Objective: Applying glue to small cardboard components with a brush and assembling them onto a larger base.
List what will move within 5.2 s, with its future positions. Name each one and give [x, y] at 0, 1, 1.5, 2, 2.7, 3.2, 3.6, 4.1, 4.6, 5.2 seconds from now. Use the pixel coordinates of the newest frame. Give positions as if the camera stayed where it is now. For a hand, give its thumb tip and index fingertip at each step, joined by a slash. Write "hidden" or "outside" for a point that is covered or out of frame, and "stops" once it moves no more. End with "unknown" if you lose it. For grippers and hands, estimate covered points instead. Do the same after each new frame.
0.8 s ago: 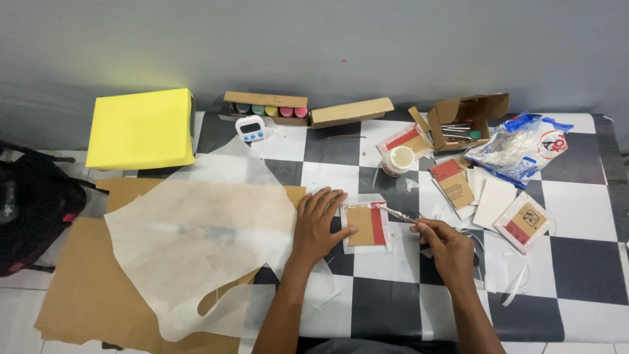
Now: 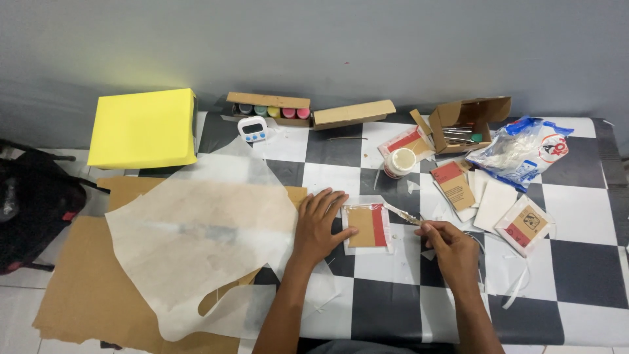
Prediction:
flat wooden glue spreader stick: [405, 215] [398, 215] [401, 217] [404, 215] [371, 213] [375, 216] [408, 215] [420, 163] [410, 154] [414, 158]
right hand: [426, 227]/[422, 223] [419, 234]/[417, 222] [419, 236]/[419, 226] [421, 234]/[422, 223] [389, 225]/[385, 219] [394, 227]/[390, 222] [427, 227]/[426, 222] [432, 168]/[424, 168] [412, 157]/[402, 156] [378, 228]/[364, 195]

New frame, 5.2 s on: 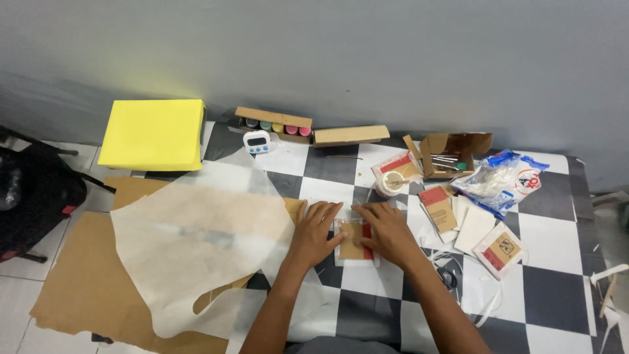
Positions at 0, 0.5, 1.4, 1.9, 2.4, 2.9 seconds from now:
brown and red cardboard square on white backing: [356, 241] [359, 256] stops
left hand: [346, 233]/[342, 205] [355, 252]/[350, 218] [358, 254]/[355, 235] [359, 253]/[355, 239] [353, 251]/[359, 241] [343, 257]/[357, 235]
right hand: [364, 242]/[354, 211] [365, 256]/[363, 227] [362, 256]/[367, 236] [362, 256]/[365, 238] [363, 255]/[362, 240] [363, 252]/[367, 240]

